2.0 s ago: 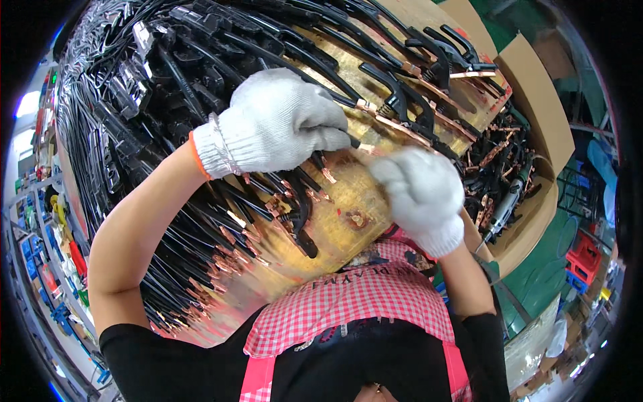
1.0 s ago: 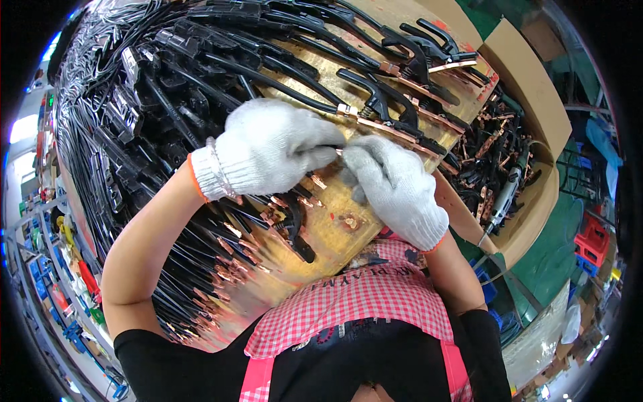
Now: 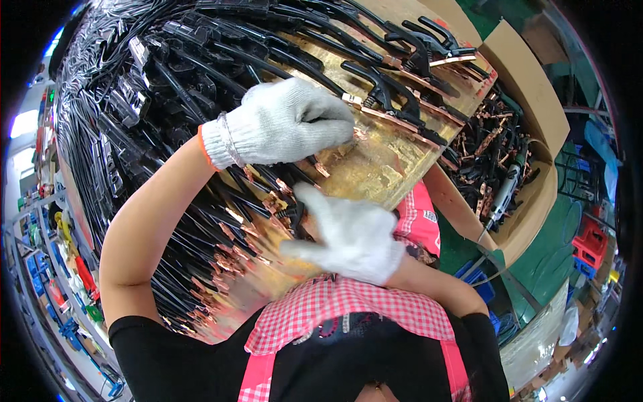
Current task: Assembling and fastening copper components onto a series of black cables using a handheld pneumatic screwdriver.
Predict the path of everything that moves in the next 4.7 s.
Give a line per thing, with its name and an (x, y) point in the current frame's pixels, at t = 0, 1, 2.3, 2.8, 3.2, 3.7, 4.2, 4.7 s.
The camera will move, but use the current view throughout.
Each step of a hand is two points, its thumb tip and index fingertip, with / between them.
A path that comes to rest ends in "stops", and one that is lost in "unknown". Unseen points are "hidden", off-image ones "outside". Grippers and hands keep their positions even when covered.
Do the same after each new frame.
silver pneumatic screwdriver: (506, 190) (506, 190) (506, 190) (506, 190) (506, 190) (506, 190) (506, 190) (514, 179)
copper clamp with black lever: (291, 212) (382, 156) (364, 150) (354, 148) (353, 148) (352, 148) (366, 151) (381, 154)
black cable with copper tip: (337, 127) (336, 120) (327, 140) (319, 139) (304, 133) (321, 139) (324, 136) (327, 133)
left hand: (339, 135)/(337, 129) (346, 130)/(346, 123) (338, 147)/(324, 148) (322, 150)/(318, 138) (293, 153)/(311, 142) (304, 149)/(319, 136) (304, 154)/(320, 143) (343, 169)/(350, 125)
right hand: (299, 239)/(309, 188) (372, 169)/(378, 137) (352, 161)/(352, 135) (338, 154)/(346, 140) (341, 162)/(341, 135) (345, 161)/(344, 132) (341, 155)/(351, 141) (498, 181)/(521, 179)

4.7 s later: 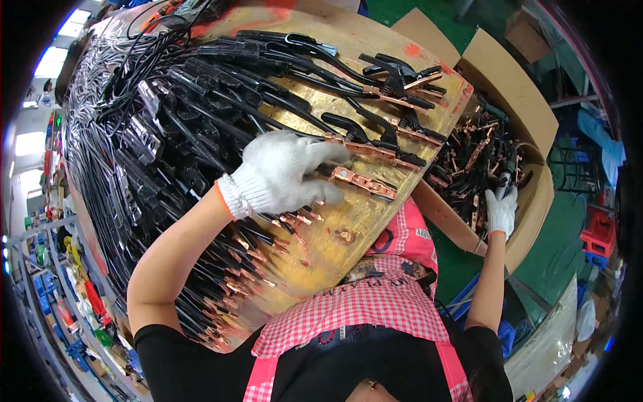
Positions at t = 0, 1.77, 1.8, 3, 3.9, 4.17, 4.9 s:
silver pneumatic screwdriver: (505, 185) (469, 156) (462, 156) (486, 177) (513, 169) (511, 206) (511, 206)
copper clamp with black lever: (364, 182) (371, 169) (371, 169) (357, 158) (394, 150) (389, 146) (389, 146)
black cable with copper tip: (316, 168) (328, 163) (328, 163) (324, 151) (340, 136) (326, 143) (330, 145)
left hand: (333, 198)/(336, 159) (332, 179)/(339, 164) (332, 179)/(340, 164) (340, 171)/(342, 152) (351, 162)/(361, 124) (345, 194)/(362, 141) (261, 173)/(258, 155)
right hand: (491, 190)/(514, 184) (434, 145)/(445, 100) (430, 145)/(442, 100) (386, 152)/(385, 134) (492, 177)/(503, 167) (449, 192)/(452, 178) (497, 159)/(462, 147)

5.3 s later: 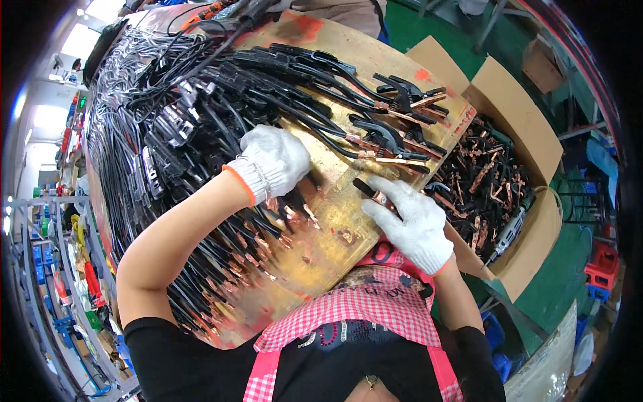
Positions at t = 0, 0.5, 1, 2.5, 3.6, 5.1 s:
silver pneumatic screwdriver: (511, 229) (511, 229) (511, 229) (511, 229) (517, 222) (434, 135)
copper clamp with black lever: (384, 201) (367, 221) (365, 223) (343, 184) (367, 170) (370, 177)
black cable with copper tip: (303, 176) (318, 168) (326, 171) (315, 173) (326, 161) (332, 167)
left hand: (294, 170)/(280, 168) (312, 172)/(312, 164) (326, 177)/(336, 172) (305, 179)/(312, 172) (343, 173)/(338, 162) (333, 178)/(336, 165)
right hand: (370, 214)/(376, 184) (365, 208)/(372, 186) (369, 201)/(368, 193) (332, 193)/(339, 174) (502, 226)/(516, 228) (394, 122)/(399, 102)

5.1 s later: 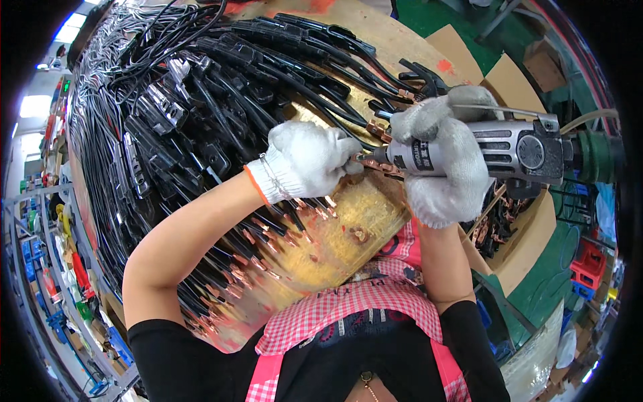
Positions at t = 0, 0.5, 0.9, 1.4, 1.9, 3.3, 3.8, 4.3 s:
silver pneumatic screwdriver: (487, 151) (484, 158) (500, 166) (561, 218) (519, 195) (523, 226) stops
copper clamp with black lever: (384, 169) (385, 170) (386, 171) (375, 147) (379, 158) (396, 162) stops
copper clamp with black lever: hidden hidden hidden hidden hidden (412, 211) (397, 165) (387, 188)
black cable with copper tip: (344, 156) (347, 157) (350, 155) (331, 135) (342, 136) (354, 135) stops
black cable with copper tip: hidden hidden hidden hidden hidden hidden (301, 144) (341, 161)
left hand: (343, 168)/(346, 153) (348, 169)/(352, 151) (354, 166)/(347, 151) (346, 152)/(351, 139) (356, 156)/(362, 140) (279, 164)/(261, 153) (292, 147)/(292, 140) (339, 166)/(350, 157)
right hand: (445, 127)/(446, 102) (429, 135)/(437, 109) (426, 141)/(434, 117) (540, 198)/(542, 200) (503, 201)/(518, 192) (412, 224)/(414, 197) (389, 179)/(404, 167) (377, 202)/(390, 181)

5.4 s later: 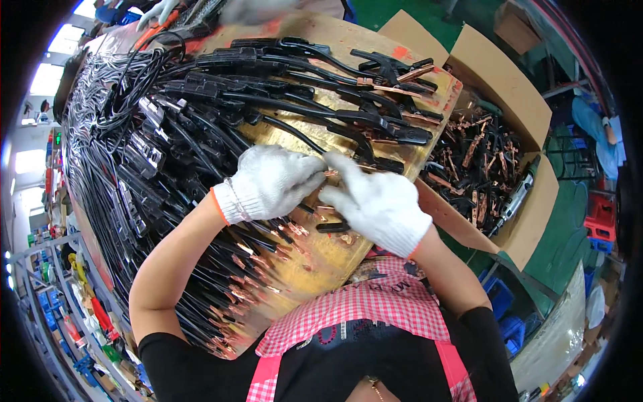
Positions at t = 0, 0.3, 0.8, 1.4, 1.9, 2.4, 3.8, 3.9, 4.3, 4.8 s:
silver pneumatic screwdriver: (518, 194) (518, 194) (518, 194) (518, 194) (518, 194) (518, 194) (518, 194) (518, 194) (519, 194) (538, 198)
copper clamp with black lever: (337, 216) (337, 216) (333, 207) (373, 199) (353, 183) (346, 189) (336, 189) (339, 194) (351, 192) (358, 180)
black cable with copper tip: (313, 170) (312, 172) (294, 177) (316, 166) (319, 172) (315, 181) (307, 183) (300, 186) (308, 181) (315, 170)
left hand: (312, 182)/(308, 176) (305, 179)/(310, 170) (288, 177)/(304, 160) (310, 175)/(328, 159) (316, 179)/(324, 168) (315, 187)/(314, 184) (304, 199)/(300, 178) (306, 205)/(304, 178) (323, 196)/(321, 174) (333, 187)/(333, 165)
right hand: (339, 195)/(341, 178) (332, 190)/(340, 177) (328, 198)/(310, 181) (362, 211)/(366, 188) (342, 195)/(349, 172) (337, 200)/(339, 174) (326, 196)/(330, 171) (366, 189)/(379, 157) (502, 200)/(525, 198) (548, 179)/(541, 170)

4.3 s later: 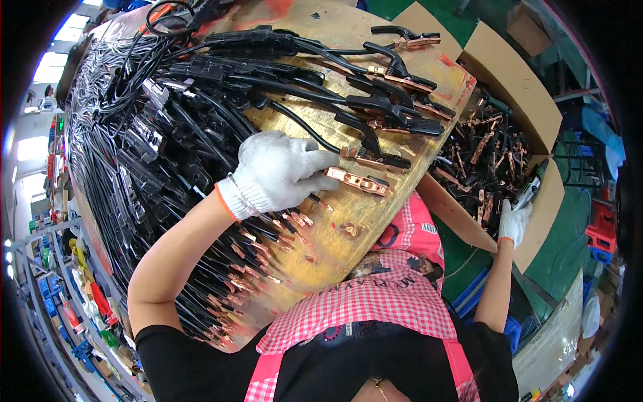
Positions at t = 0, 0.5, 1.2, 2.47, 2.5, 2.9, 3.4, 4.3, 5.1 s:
silver pneumatic screwdriver: (525, 196) (546, 202) (462, 124) (400, 204) (392, 210) (540, 178) (523, 204) stops
copper clamp with black lever: (359, 182) (366, 171) (369, 172) (366, 173) (366, 174) (360, 172) (386, 156) (388, 148) (388, 148)
black cable with copper tip: (314, 169) (322, 158) (327, 161) (332, 161) (332, 161) (313, 157) (330, 143) (328, 136) (328, 136)
black cable with copper tip: hidden hidden hidden hidden hidden hidden hidden (301, 189) (291, 138)
left hand: (329, 185)/(328, 161) (340, 176)/(341, 153) (335, 177)/(330, 160) (335, 176)/(332, 162) (336, 175)/(333, 161) (336, 169)/(331, 153) (365, 168)/(365, 127) (297, 200)/(291, 178) (293, 149)/(280, 146)
right hand: (508, 201)/(531, 201) (557, 184)/(551, 174) (413, 119)/(418, 92) (383, 163)/(413, 118) (380, 164)/(411, 116) (469, 142)/(478, 111) (509, 203)/(523, 207) (482, 145)/(494, 140) (489, 143)/(485, 136)

